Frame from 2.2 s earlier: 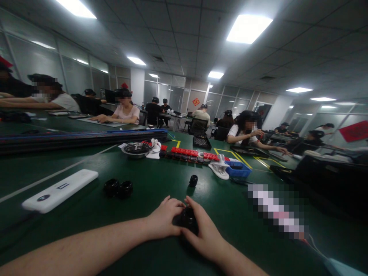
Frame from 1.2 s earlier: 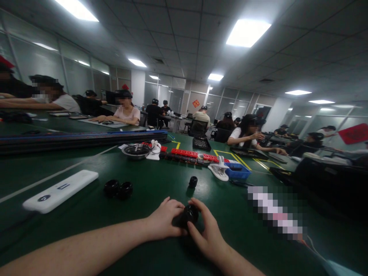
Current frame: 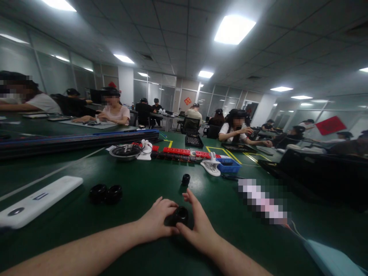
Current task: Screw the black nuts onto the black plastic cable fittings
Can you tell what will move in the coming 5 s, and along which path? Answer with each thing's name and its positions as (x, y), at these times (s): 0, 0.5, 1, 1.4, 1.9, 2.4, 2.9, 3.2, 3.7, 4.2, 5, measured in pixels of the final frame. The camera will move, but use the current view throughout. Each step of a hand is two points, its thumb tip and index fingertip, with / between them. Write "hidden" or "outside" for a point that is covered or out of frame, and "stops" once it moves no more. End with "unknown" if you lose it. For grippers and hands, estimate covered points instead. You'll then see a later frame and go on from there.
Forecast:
right hand: (183, 225)/(187, 190) (183, 227)/(184, 192) (180, 222)/(179, 201) (185, 220)/(183, 195) (184, 226)/(184, 196) (182, 225)/(184, 195) (181, 221)/(187, 191) (183, 222)/(184, 193) (180, 223)/(183, 194) (182, 226)/(182, 193) (179, 227)/(178, 197)

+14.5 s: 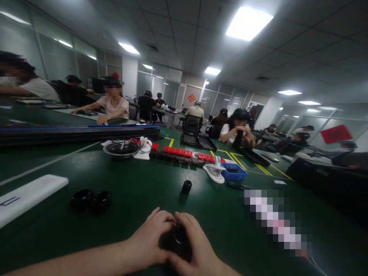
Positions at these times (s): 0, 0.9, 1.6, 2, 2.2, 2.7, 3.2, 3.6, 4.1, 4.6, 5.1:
right hand: (175, 257)/(175, 216) (178, 251)/(176, 219) (173, 256)/(178, 215) (176, 253)/(180, 218) (187, 232)/(187, 234) (187, 234)/(198, 255) (172, 259)/(186, 214) (180, 260)/(183, 219) (178, 263)/(181, 216) (177, 263)/(181, 214) (179, 262)/(185, 214)

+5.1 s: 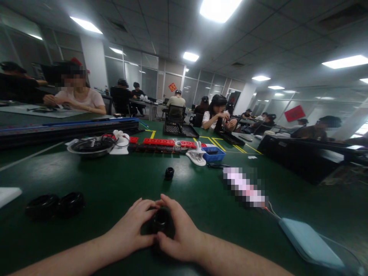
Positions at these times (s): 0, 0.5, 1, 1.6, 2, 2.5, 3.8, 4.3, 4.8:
right hand: (160, 239)/(162, 196) (163, 237)/(160, 199) (162, 237)/(158, 202) (160, 239)/(161, 196) (161, 237)/(160, 198) (163, 233)/(161, 196) (158, 239)/(155, 202) (162, 237)/(163, 197) (162, 236)/(161, 197)

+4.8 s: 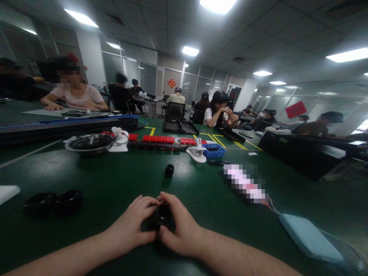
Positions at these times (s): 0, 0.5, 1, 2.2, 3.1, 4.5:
black plastic cable fitting: (155, 220) (155, 219) (155, 219) (155, 220) (155, 220) (32, 264)
black plastic nut: (164, 216) (164, 216) (164, 217) (164, 218) (163, 219) (164, 208)
left hand: (157, 234)/(164, 214) (156, 233)/(166, 211) (155, 233)/(165, 211) (157, 234)/(164, 212) (156, 235)/(163, 215) (47, 266)/(48, 252)
right hand: (162, 232)/(161, 194) (162, 233)/(160, 195) (160, 232)/(160, 195) (162, 233)/(159, 198) (153, 236)/(159, 195) (164, 217)/(167, 188)

